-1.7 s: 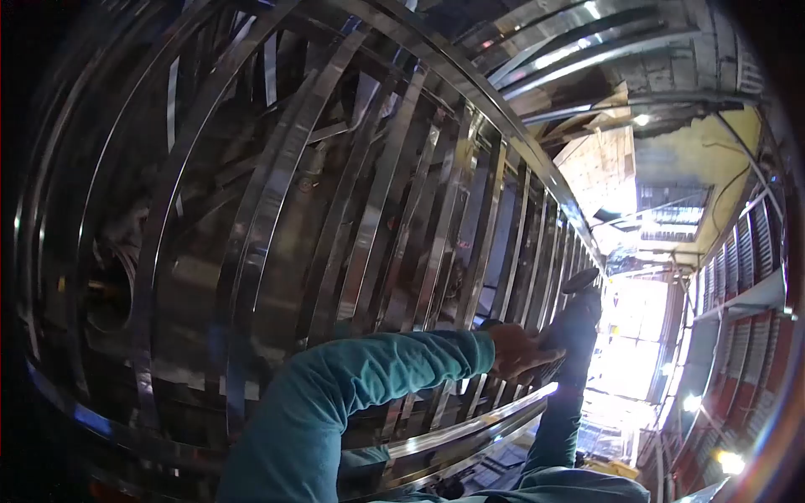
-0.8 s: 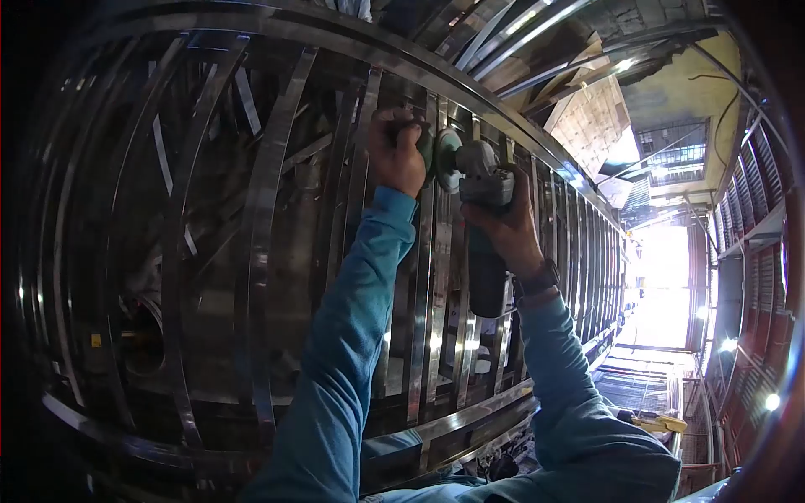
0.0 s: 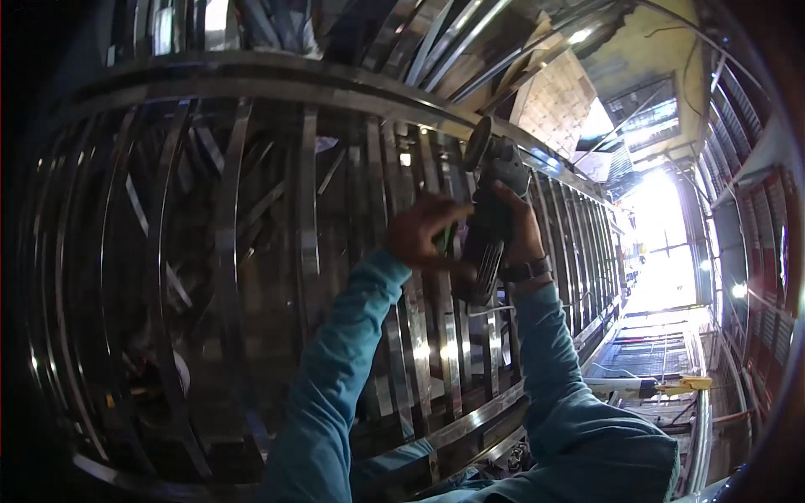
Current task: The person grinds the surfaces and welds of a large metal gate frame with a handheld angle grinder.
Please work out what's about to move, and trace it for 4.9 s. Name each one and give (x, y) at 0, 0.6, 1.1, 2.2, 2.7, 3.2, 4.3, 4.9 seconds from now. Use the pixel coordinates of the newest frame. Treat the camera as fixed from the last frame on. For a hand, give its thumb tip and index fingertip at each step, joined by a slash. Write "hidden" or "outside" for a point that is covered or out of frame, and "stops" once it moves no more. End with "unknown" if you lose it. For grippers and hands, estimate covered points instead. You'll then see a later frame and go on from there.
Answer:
angle grinder: (492, 210) (505, 205) (501, 219) (429, 138) (434, 139) (437, 145) (417, 143) (423, 145)
left hand: (470, 259)/(466, 204) (489, 275)/(491, 222) (495, 280)/(480, 235) (468, 182)/(429, 137) (467, 185)/(442, 139) (471, 192)/(445, 147) (463, 186)/(431, 149) (465, 193)/(442, 157)
right hand: (494, 191)/(491, 185) (513, 173)/(499, 178) (498, 185)/(498, 187) (407, 142)/(404, 96) (411, 144)/(411, 102) (417, 148)/(411, 106) (395, 150)/(399, 97) (402, 151)/(408, 103)

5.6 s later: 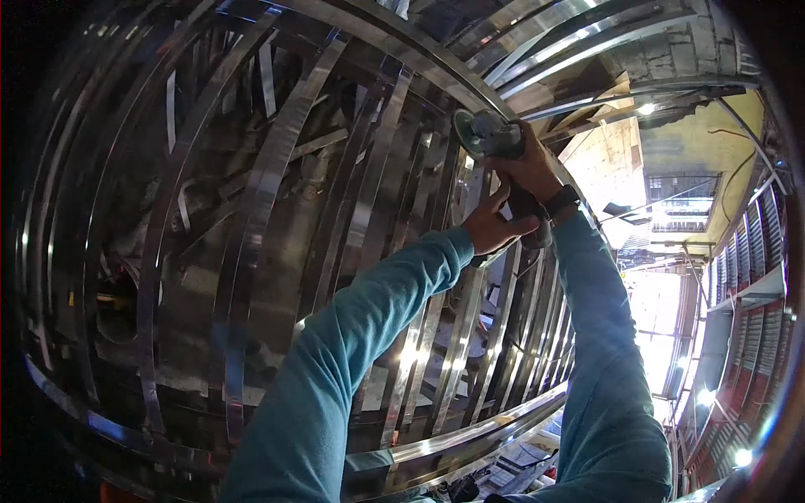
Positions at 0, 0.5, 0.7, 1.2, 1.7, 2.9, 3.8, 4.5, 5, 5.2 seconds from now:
angle grinder: (512, 171) (516, 173) (515, 162) (518, 181) (519, 174) (501, 158) (516, 171) (514, 170) (517, 192) (514, 175)
left hand: (533, 219)/(522, 185) (543, 235)/(525, 187) (539, 214)/(524, 172) (548, 248)/(511, 187) (550, 246)/(520, 189) (535, 220)/(504, 165) (532, 233)/(514, 183) (535, 240)/(511, 180) (545, 265)/(519, 196) (537, 241)/(512, 185)
right hand: (490, 162)/(510, 120) (499, 167)/(508, 117) (494, 154)/(507, 108) (495, 179)/(504, 126) (496, 172)/(505, 120) (481, 156)/(496, 104) (497, 163)/(510, 115) (495, 168)/(503, 120) (498, 191)/(505, 136) (493, 174)/(501, 127)

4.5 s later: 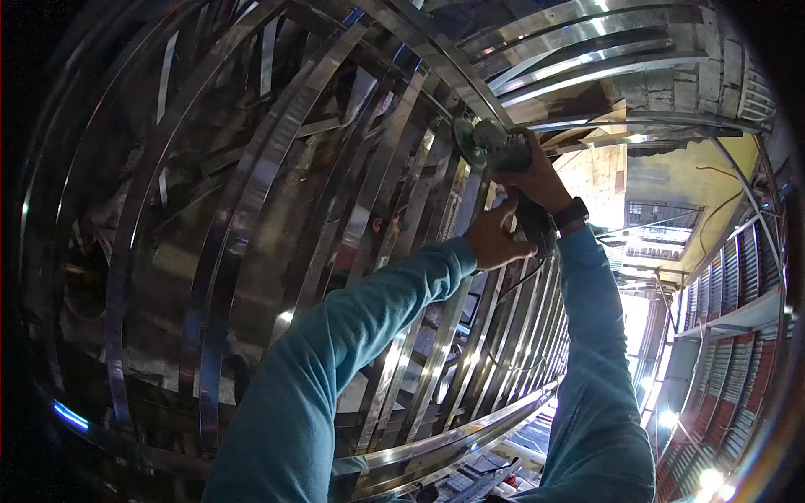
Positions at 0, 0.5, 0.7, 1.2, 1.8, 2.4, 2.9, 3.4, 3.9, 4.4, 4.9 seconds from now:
angle grinder: (517, 181) (519, 204) (516, 186) (531, 238) (540, 449) (515, 487) outside outside outside (507, 453) (518, 390)
left hand: (531, 252)/(512, 190) (540, 279)/(520, 208) (533, 254)/(513, 196) (531, 316)/(526, 248) outside/(524, 476) outside outside outside outside unknown
right hand: (497, 177)/(512, 129) (499, 199)/(514, 146) (495, 182)/(509, 137) (511, 233)/(529, 185) (563, 432)/(557, 418) (540, 467)/(528, 461) outside/(518, 470) outside outside (537, 440)/(544, 407) (548, 373)/(542, 350)

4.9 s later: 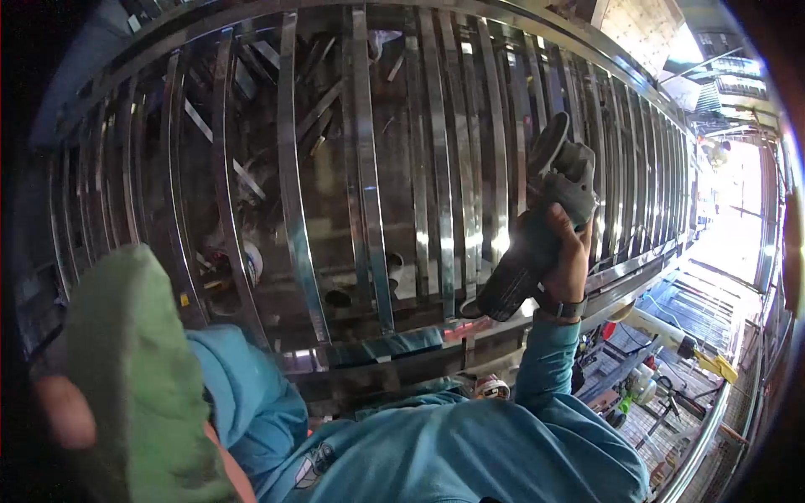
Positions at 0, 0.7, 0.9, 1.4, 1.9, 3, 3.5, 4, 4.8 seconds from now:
angle grinder: (538, 233) (522, 147) (551, 150) (547, 114) (439, 27) (404, 22) (445, 38) (404, 25) (397, 29)
green polishing compound bar: (136, 377) hidden hidden hidden hidden (422, 106) (446, 126) (432, 113) (442, 109)
right hand: (554, 209)/(563, 189) (552, 112)/(525, 110) (583, 130)/(559, 127) (563, 99)/(557, 96) (413, 25)/outside (381, 27)/outside (418, 37)/(426, 1) (390, 29)/outside (380, 38)/outside

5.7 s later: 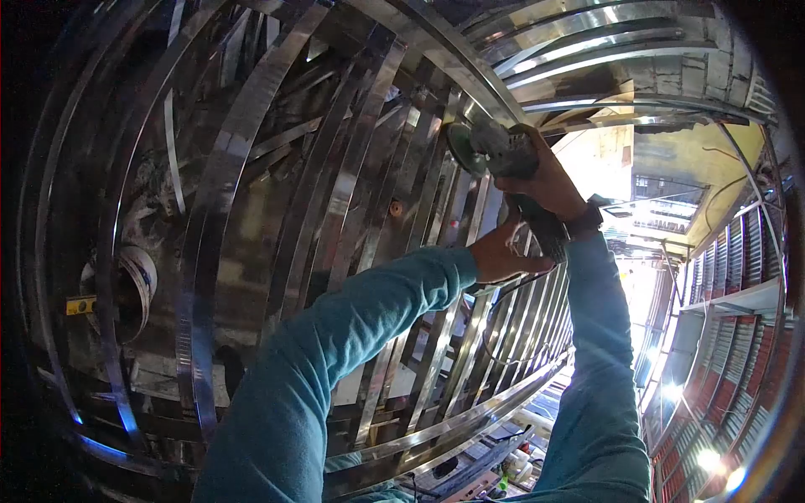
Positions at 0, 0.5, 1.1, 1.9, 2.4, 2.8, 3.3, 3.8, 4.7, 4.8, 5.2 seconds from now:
angle grinder: (521, 186) (513, 164) (508, 153) (557, 334) (525, 374) (495, 372) (476, 369) (511, 349) (556, 268) (557, 255) (532, 179)
green polishing compound bar: (485, 285) (490, 275) (495, 262) hidden hidden (443, 324) (464, 273) (445, 406) hidden hidden hidden
left hand: (545, 266)/(518, 197) (541, 241)/(514, 169) (547, 228)/(506, 166) (514, 416)/(545, 354) (458, 447)/(494, 414) (467, 282)/(451, 264) (490, 257)/(477, 245) (458, 441)/(487, 372) (519, 339)/(543, 298) (533, 330)/(545, 262) (542, 253)/(525, 172)
right hand: (501, 184)/(514, 128) (495, 156)/(510, 106) (486, 157)/(493, 90) (555, 307)/(565, 292) (550, 353)/(535, 347) (496, 364)/(525, 327) (468, 361)/(501, 316) (537, 320)/(527, 303) (566, 239)/(561, 235) (567, 217)/(564, 212) (512, 155)/(526, 118)

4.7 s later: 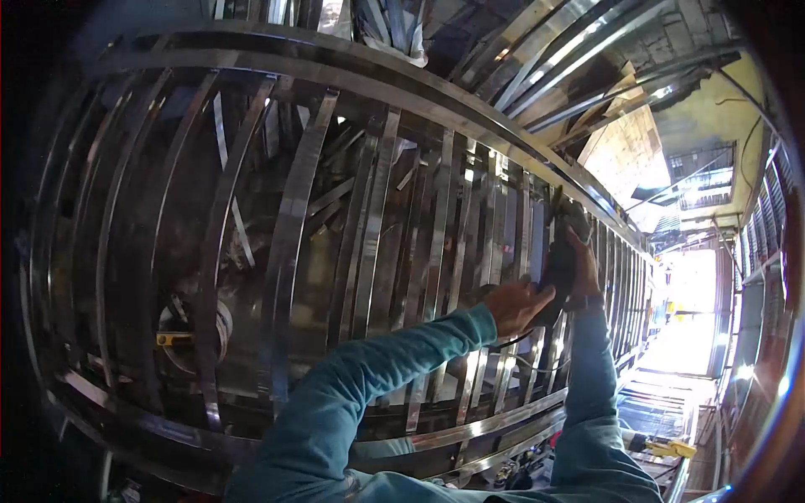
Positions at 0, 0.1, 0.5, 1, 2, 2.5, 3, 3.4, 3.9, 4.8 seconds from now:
angle grinder: (560, 258) (557, 245) (517, 188) (503, 176) (495, 176) (454, 143) (455, 148) (450, 141) (443, 142) (464, 161)
green polishing compound bar: hidden hidden hidden (486, 251) (486, 253) (460, 194) (457, 194) (450, 193) (447, 219) (470, 240)
left hand: (537, 324)/(551, 285) (546, 313)/(546, 253) (532, 244)/(511, 184) (518, 217)/(503, 176) (513, 215)/(497, 171) (488, 191)/(451, 149) (487, 198)/(466, 155) (481, 187)/(450, 145) (467, 181)/(440, 145) (493, 218)/(460, 168)
right hand: (565, 231)/(563, 229) (560, 211)/(560, 208) (497, 173)/(507, 139) (479, 166)/(489, 123) (472, 160)/(483, 126) (419, 137)/(425, 87) (418, 139)/(429, 94) (417, 134)/(427, 86) (414, 132)/(426, 89) (436, 158)/(441, 109)

